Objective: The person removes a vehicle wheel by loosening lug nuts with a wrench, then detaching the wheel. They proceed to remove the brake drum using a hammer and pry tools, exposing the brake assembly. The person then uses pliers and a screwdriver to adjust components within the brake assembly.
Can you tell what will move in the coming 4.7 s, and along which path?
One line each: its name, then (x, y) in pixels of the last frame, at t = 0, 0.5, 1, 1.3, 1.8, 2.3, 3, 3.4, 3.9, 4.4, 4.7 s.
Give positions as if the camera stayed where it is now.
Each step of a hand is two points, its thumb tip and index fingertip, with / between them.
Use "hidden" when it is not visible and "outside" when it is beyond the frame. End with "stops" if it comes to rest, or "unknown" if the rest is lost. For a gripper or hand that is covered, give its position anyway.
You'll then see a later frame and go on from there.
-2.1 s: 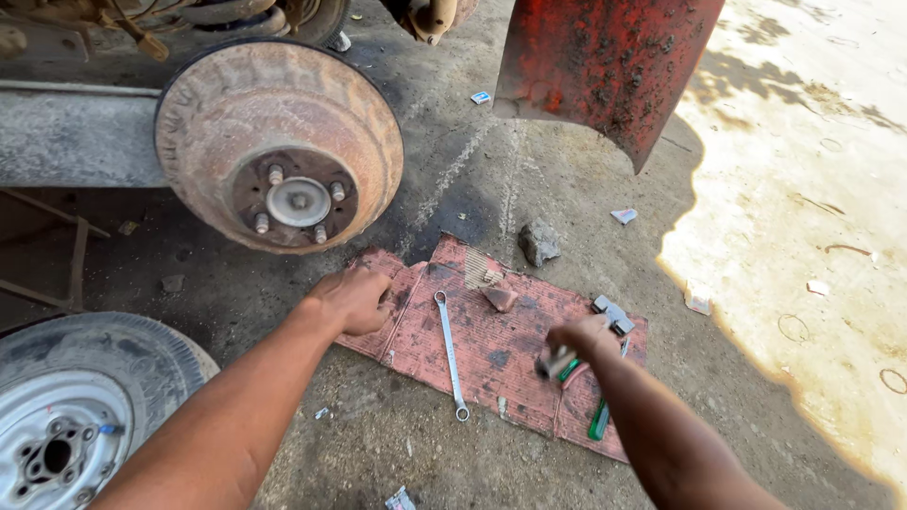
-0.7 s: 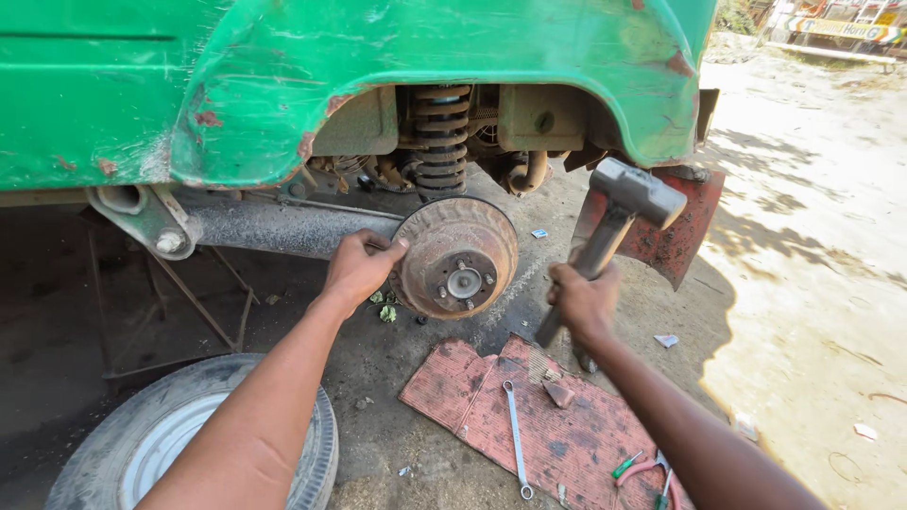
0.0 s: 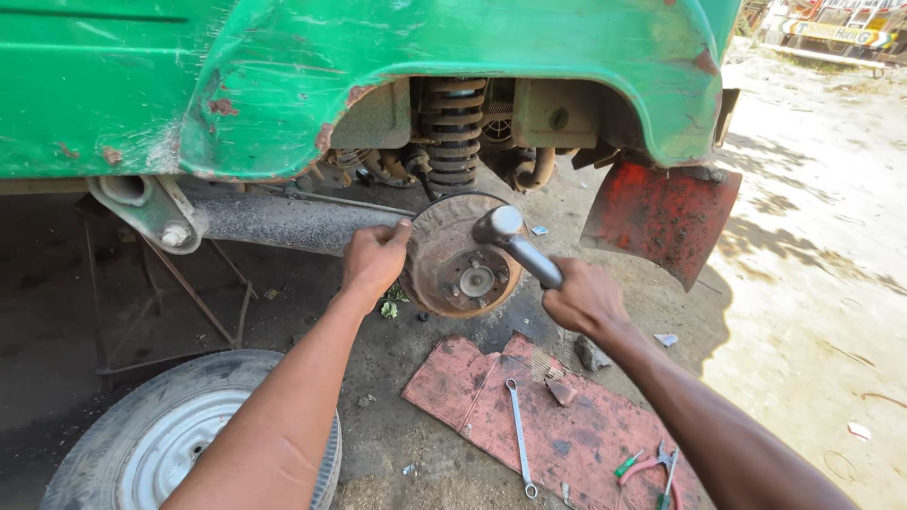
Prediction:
steel hammer: (530, 256) (493, 241) (468, 271) (482, 275) (459, 291) (470, 355) (570, 319) (574, 259) (559, 254) (566, 244) (579, 251)
left hand: (408, 222)/(403, 243) (342, 208)/(354, 248) (360, 199)/(365, 238) (364, 199)/(368, 237) (346, 204)/(351, 242) (319, 205)/(329, 244) (389, 236)/(377, 257) (420, 239)/(393, 260) (416, 239)/(395, 262) (420, 243)/(388, 252) (417, 248)/(388, 271)
right hand: (560, 291)/(546, 277) (535, 255)/(526, 248) (501, 270)/(489, 263) (502, 282)/(492, 266) (488, 294)/(481, 285) (503, 331)/(506, 328) (596, 318)/(588, 316) (593, 284)/(590, 279) (573, 292)/(568, 283) (572, 272)/(562, 258) (600, 273)/(590, 253)

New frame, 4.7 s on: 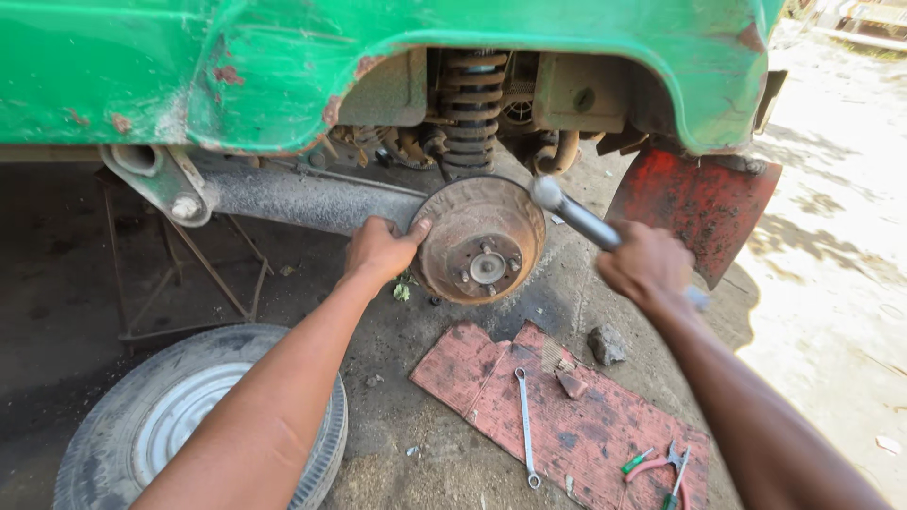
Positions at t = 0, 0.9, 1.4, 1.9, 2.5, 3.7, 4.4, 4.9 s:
steel hammer: (595, 231) (586, 461) stops
left hand: (428, 223)/(398, 245) (428, 223)/(412, 272) (421, 208)/(425, 272) (429, 206)/(435, 256) (431, 214)/(436, 273) (421, 216)/(406, 248) stops
right hand: (618, 257)/(609, 236) (590, 406)/(591, 404) (514, 196)/(532, 238) (514, 189)/(534, 239) (513, 188)/(524, 233) (536, 210)/(543, 235) (538, 214)/(545, 237) (538, 222)/(546, 240)

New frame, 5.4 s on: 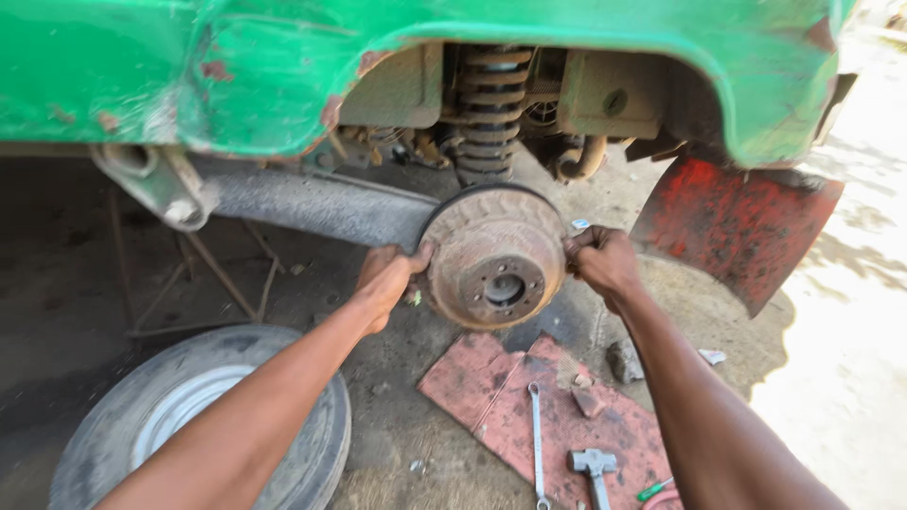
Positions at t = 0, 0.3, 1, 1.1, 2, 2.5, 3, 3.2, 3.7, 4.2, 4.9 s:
rusty brake drum: (495, 261) (506, 291) (506, 291) (508, 287) (538, 428) (539, 399) (537, 442) (521, 437) (434, 448) (285, 381) (106, 442)
left hand: (427, 254)/(418, 272) (411, 272)/(414, 284) (439, 264)/(427, 270) (444, 262)/(429, 267) (518, 420)/(505, 381) (463, 413)/(436, 390) (490, 402)/(494, 366) (474, 381)/(477, 369) (412, 383)/(406, 374) (245, 360)/(231, 361) (62, 431)/(40, 415)
right hand: (565, 246)/(571, 259) (569, 240)/(575, 249) (566, 274)/(571, 257) (574, 272)/(571, 270) (558, 390)/(532, 389) (575, 357)/(562, 317) (561, 386)/(534, 352) (556, 382)/(534, 348) (581, 393)/(583, 365) (549, 386)/(554, 370) (488, 384)/(489, 365)

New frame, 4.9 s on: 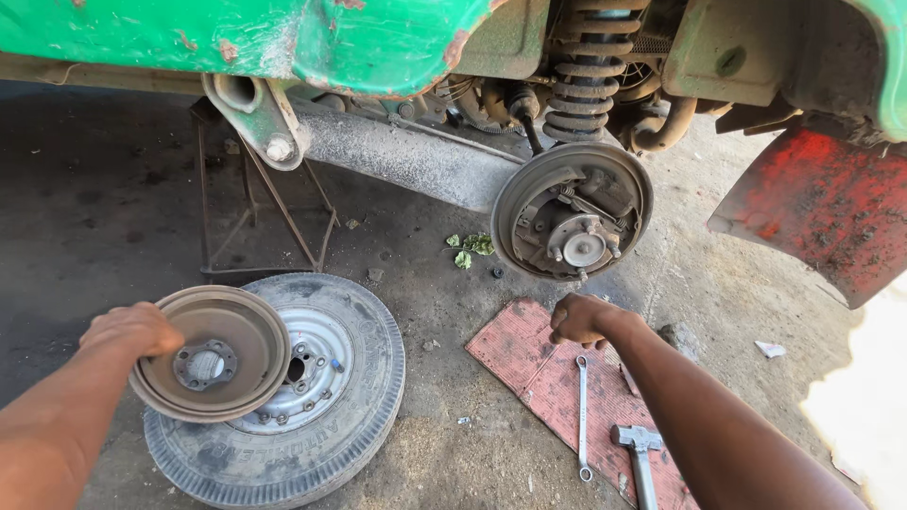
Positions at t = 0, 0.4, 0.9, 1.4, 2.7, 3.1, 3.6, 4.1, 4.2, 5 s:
rusty brake drum: (210, 354) (193, 334) stops
maroon cloth rag: hidden hidden hidden hidden outside outside (682, 386) (694, 467) (686, 451) (613, 348)
left hand: (170, 342)/(150, 326) (320, 296)/(313, 275) (496, 315)/(492, 301) (579, 349)/(575, 340) (556, 342)/(553, 332) (551, 334)/(548, 323) (539, 331)/(537, 320) (516, 331)/(513, 322) (512, 332)/(508, 323) (602, 335)/(596, 333)
right hand: (553, 344)/(553, 327) (586, 340)/(588, 327) (673, 374)/(676, 363) (718, 453)/(723, 453) outside (714, 454)/(713, 461) (721, 370)/(720, 358) (680, 448)/(684, 449) (674, 464)/(686, 467) (658, 363)/(649, 343)

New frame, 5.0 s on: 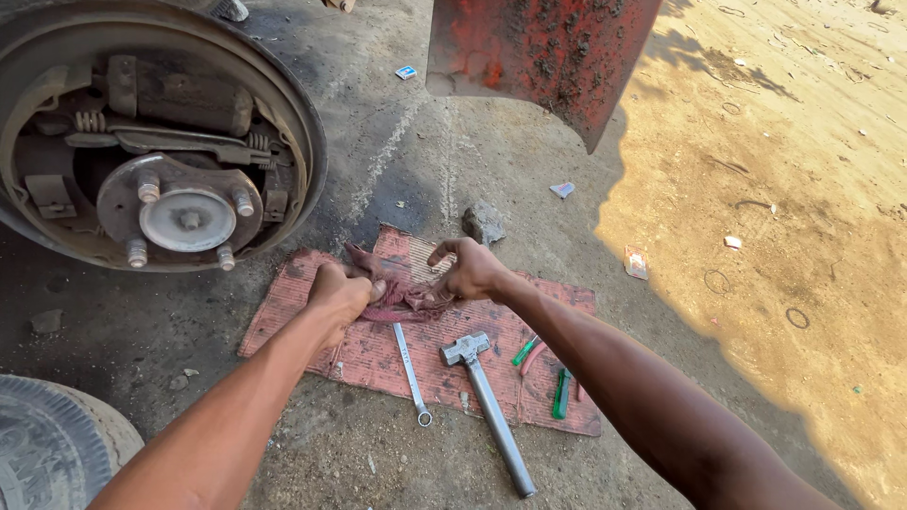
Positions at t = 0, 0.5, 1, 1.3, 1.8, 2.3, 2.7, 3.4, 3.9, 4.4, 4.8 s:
maroon cloth rag: (397, 295) (292, 388) (307, 354) (283, 379) (94, 429) outside outside outside outside outside outside
red-handled pliers: (546, 354) (546, 354) (545, 357) (511, 336) (276, 421) hidden hidden hidden outside outside hidden
long green-handled screwdriver: (563, 384) (563, 384) (563, 384) (506, 377) outside stops
small green screwdriver: (526, 350) (526, 350) (526, 350) (523, 373) stops
left hand: (378, 287)/(374, 284) (360, 334)/(319, 342) (338, 325)/(315, 304) (299, 357)/(287, 340) (119, 397)/(124, 357) outside outside outside outside outside outside
right hand: (449, 290)/(435, 269) (528, 362)/(538, 360) (521, 344)/(527, 339) (507, 300)/(517, 312) (450, 219)/(461, 248) (331, 333)/(316, 313) (281, 323)/(277, 330) (279, 278)/(250, 337) (280, 279)/(250, 335) (313, 281)/(251, 295) (221, 358)/(196, 343)

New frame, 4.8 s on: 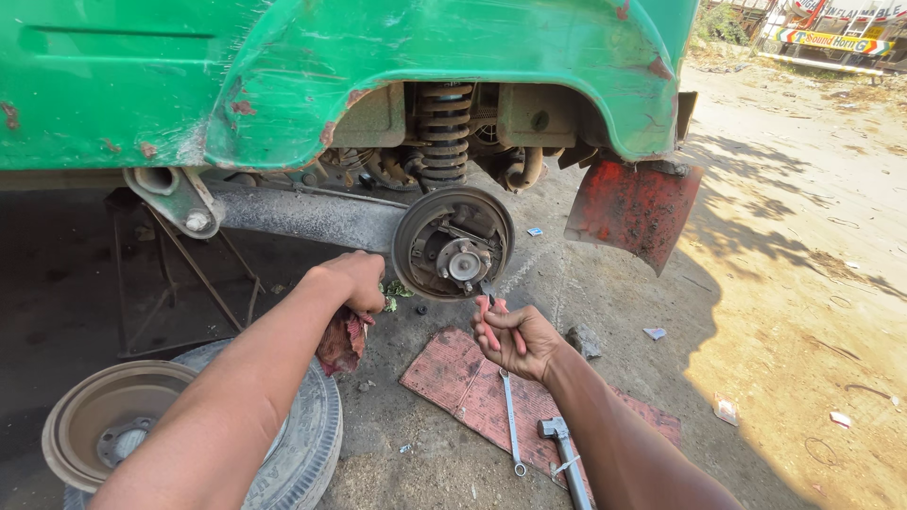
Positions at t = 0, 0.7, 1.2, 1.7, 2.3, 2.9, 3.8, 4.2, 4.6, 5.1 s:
maroon cloth rag: (342, 341) (305, 343) (306, 348) (304, 347) (298, 351) stops
red-handled pliers: (493, 315) (435, 295) (439, 289) (429, 289) (435, 283) (428, 270) (427, 265) (429, 275) stops
left hand: (368, 308)/(370, 288) (326, 305)/(333, 286) (328, 309)/(337, 287) (327, 309)/(335, 289) (325, 312)/(333, 287) (326, 313)/(329, 292) (335, 315)/(334, 297) stops
right hand: (489, 311)/(481, 303) (432, 305)/(420, 293) (439, 302)/(425, 290) (432, 298)/(418, 283) (435, 294)/(423, 281) (425, 278)/(435, 291) (435, 300)/(441, 294) (424, 276)/(448, 293) (424, 302)/(446, 295) (426, 314)/(451, 304)

